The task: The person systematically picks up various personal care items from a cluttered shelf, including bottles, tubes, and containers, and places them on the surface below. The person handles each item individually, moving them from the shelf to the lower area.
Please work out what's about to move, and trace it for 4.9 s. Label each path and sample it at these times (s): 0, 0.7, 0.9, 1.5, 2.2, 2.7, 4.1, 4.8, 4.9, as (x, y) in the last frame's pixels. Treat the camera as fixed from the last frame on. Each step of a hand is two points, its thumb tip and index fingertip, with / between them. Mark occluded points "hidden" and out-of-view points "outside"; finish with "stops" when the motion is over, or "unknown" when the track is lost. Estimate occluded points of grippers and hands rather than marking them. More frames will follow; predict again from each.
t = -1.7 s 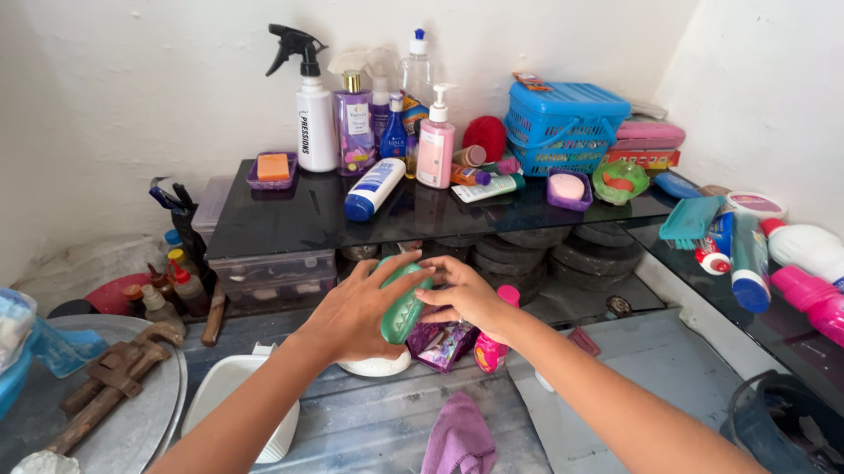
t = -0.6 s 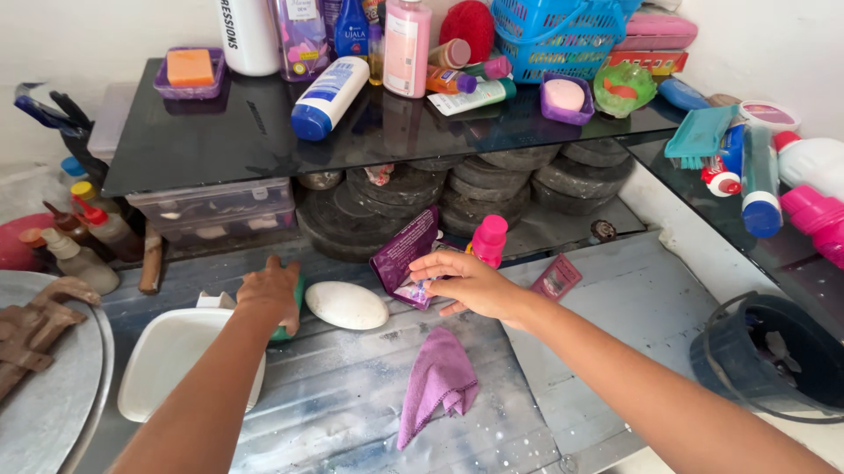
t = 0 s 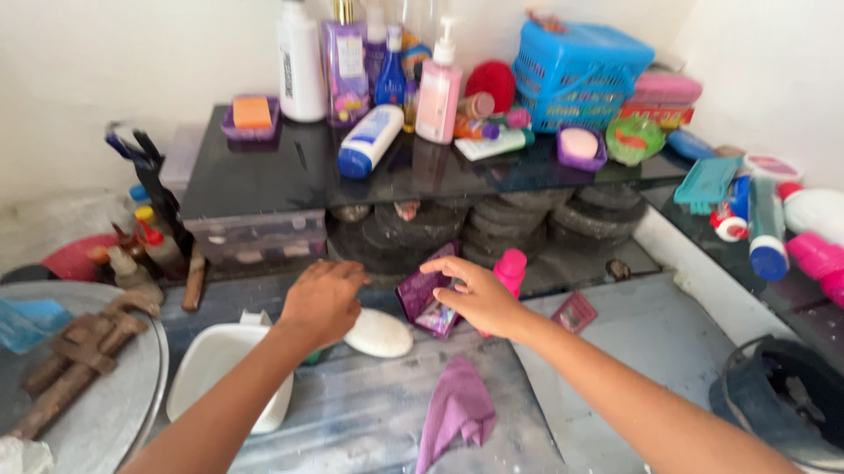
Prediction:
white shampoo bottle with blue cap: (371, 141) (371, 141) (371, 141) (384, 142) (411, 167) (424, 189) (426, 255) (442, 266) (484, 269)
left hand: (352, 305)/(365, 279) (351, 231)/(354, 171) (362, 200)/(352, 147) (394, 192)/(373, 153) (391, 199)/(382, 164) (387, 109)/(367, 110) (406, 258)/(398, 231) (422, 274)/(411, 243) (452, 289)/(464, 261)
right hand: (438, 294)/(424, 274) (465, 254)/(447, 209) (466, 226)/(469, 176) (478, 241)/(490, 188) (474, 243)/(486, 184) (450, 204)/(444, 190) (443, 282)/(428, 263) (450, 289)/(449, 267) (458, 290)/(459, 267)

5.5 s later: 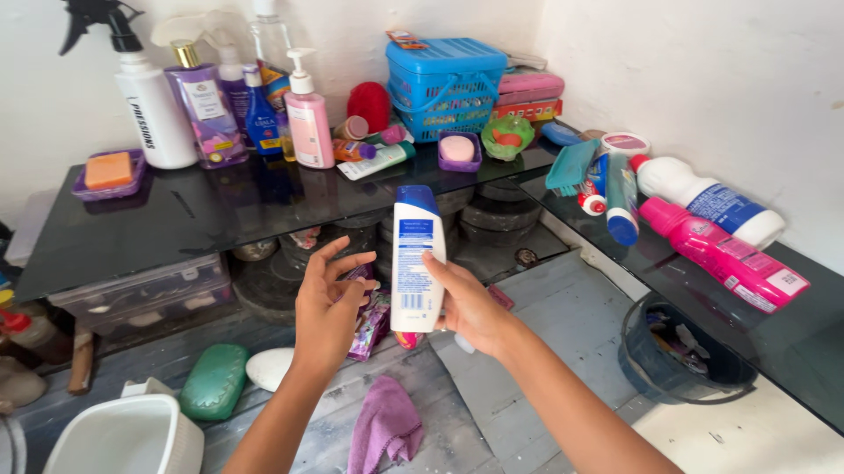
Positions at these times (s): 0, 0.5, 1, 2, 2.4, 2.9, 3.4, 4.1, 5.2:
white shampoo bottle with blue cap: (417, 258) (520, 326) (490, 320) (499, 327) stops
purple soap dish with orange soap: (109, 174) (109, 174) (109, 174) (109, 174) (109, 174) (109, 174) (110, 178) (75, 177) (265, 294)
left hand: (357, 282)/(346, 240) (396, 296)/(386, 258) (378, 316)/(368, 280) (300, 285)/(306, 245) (184, 225)/(162, 190) (155, 199)/(80, 182) (161, 202)/(96, 192) (150, 213)/(58, 166) (285, 328)/(259, 264)
right hand: (429, 255)/(406, 266) (507, 313)/(531, 311) (473, 323)/(511, 307) (372, 254)/(363, 208) (298, 234)/(300, 191) (275, 237)/(288, 200) (275, 237)/(286, 200) (262, 285)/(252, 224) (331, 250)/(321, 244)

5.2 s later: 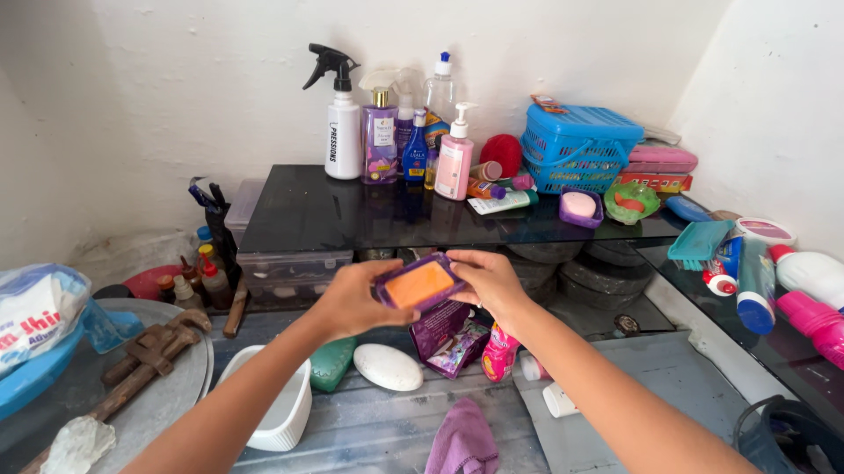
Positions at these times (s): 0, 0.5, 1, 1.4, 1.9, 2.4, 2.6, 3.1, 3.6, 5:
purple soap dish with orange soap: (419, 284) (382, 315) (379, 304) (383, 315) (392, 340) (392, 360) stops
white oval soap case: (388, 366) (388, 366) (385, 358) (384, 379) (395, 391) (400, 405) stops
pink pump bottle: (454, 162) (454, 162) (454, 162) (454, 162) (454, 162) (454, 162) (454, 162) (454, 162) (454, 162) (470, 182)
left hand: (413, 320)/(397, 263) (381, 355)/(358, 317) (368, 339)/(363, 290) (373, 343)/(375, 288) (380, 363)/(384, 315) (387, 345)/(402, 325) (390, 331)/(414, 308) (426, 268)/(432, 249) (410, 220)/(418, 191) (452, 148)/(459, 134)
right hand: (455, 264)/(444, 258) (449, 333)/(441, 313) (405, 366)/(404, 330) (420, 377)/(396, 352) (436, 381)/(406, 368) (442, 363)/(419, 334) (451, 340)/(430, 312) (484, 265)/(467, 236) (519, 243)/(517, 204) (495, 187)/(472, 206)

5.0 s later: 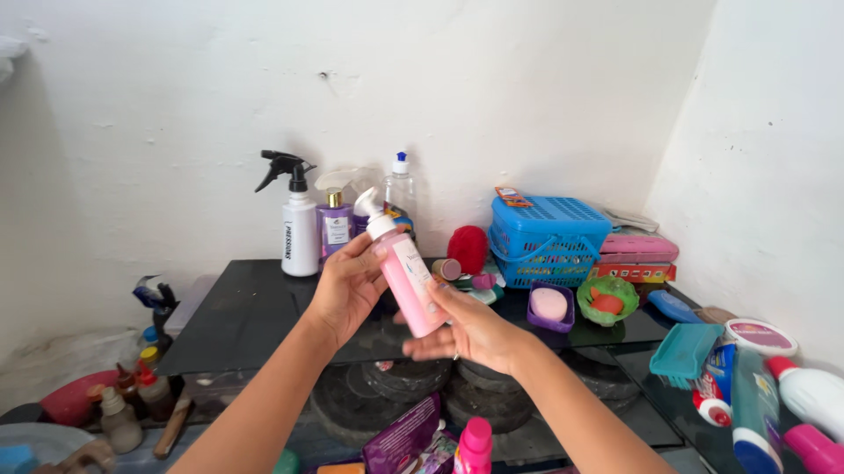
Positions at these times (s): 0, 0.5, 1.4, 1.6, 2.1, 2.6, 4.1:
pink pump bottle: (409, 278) (362, 304) (337, 311) (345, 322) (346, 370) outside outside
left hand: (381, 247)/(394, 228) (349, 293)/(338, 266) (284, 293)/(308, 275) (281, 322)/(301, 291) (321, 336)/(344, 311) (385, 457)/(407, 410) outside/(395, 434)
right hand: (434, 285)/(414, 302) (387, 303)/(369, 321) (327, 314)/(346, 313) (366, 297)/(331, 307) (330, 354)/(335, 336) outside/(424, 443) outside/(483, 466)

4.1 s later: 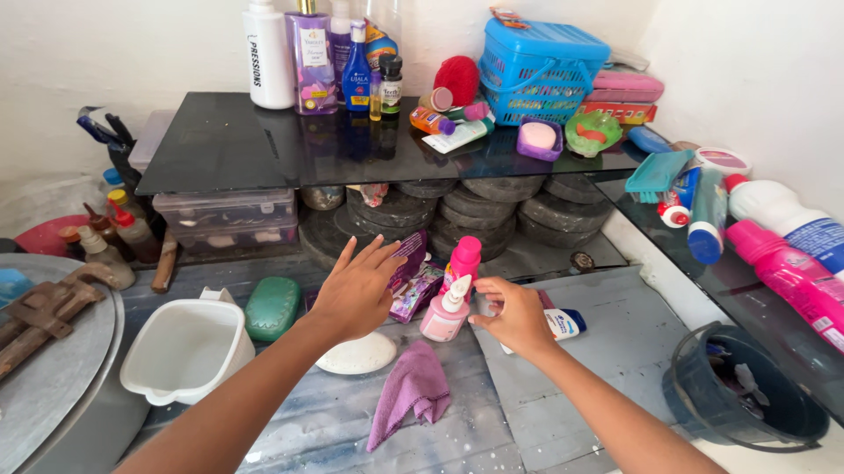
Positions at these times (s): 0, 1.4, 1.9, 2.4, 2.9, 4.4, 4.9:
purple bottle with gold cap: (313, 62) (313, 62) (313, 62) (322, 64) (316, 91) (291, 57) (297, 70)
left hand: (383, 293)/(401, 257) (288, 150)/(296, 101) (309, 86)/(300, 24) (320, 73)/(313, 6) (303, 46)/(294, 19) (263, 55)/(273, 49) (268, 68)/(271, 52)
right hand: (472, 319)/(477, 285) (399, 153)/(397, 114) (386, 115)/(382, 74) (389, 115)/(381, 73) (389, 116)/(384, 72) (351, 119)/(341, 93) (344, 130)/(335, 111)

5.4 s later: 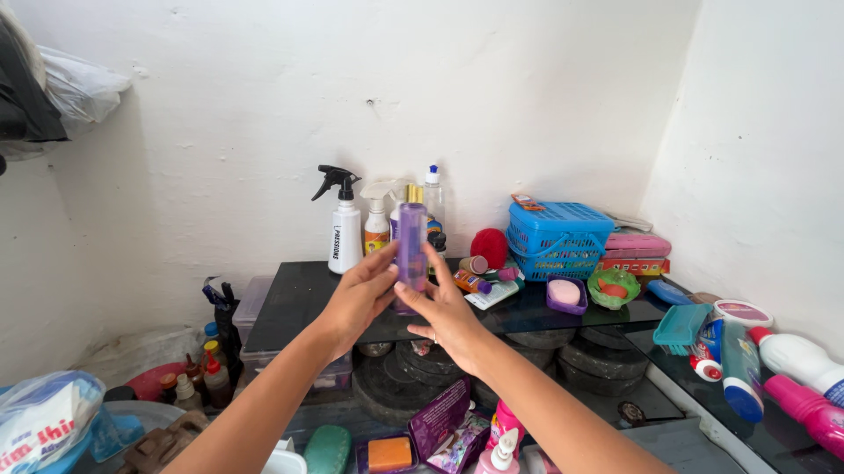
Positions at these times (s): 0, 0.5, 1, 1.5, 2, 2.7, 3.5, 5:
purple bottle with gold cap: (411, 253) (444, 277) (447, 347) (434, 415) (428, 434) (408, 441) hidden hidden
left hand: (393, 269)/(398, 245) (417, 267)/(406, 246) (432, 311)/(413, 297) (436, 416)/(425, 385) (431, 432)/(415, 404) (416, 437)/(398, 400) (392, 291)/(402, 262) (396, 223)/(389, 208)
right hand: (403, 286)/(424, 248) (471, 277)/(433, 294) (463, 350)/(455, 331) (444, 413)/(426, 367) (432, 424)/(413, 391) (411, 426)/(398, 390) (457, 302)/(444, 263) (438, 266)/(435, 228)

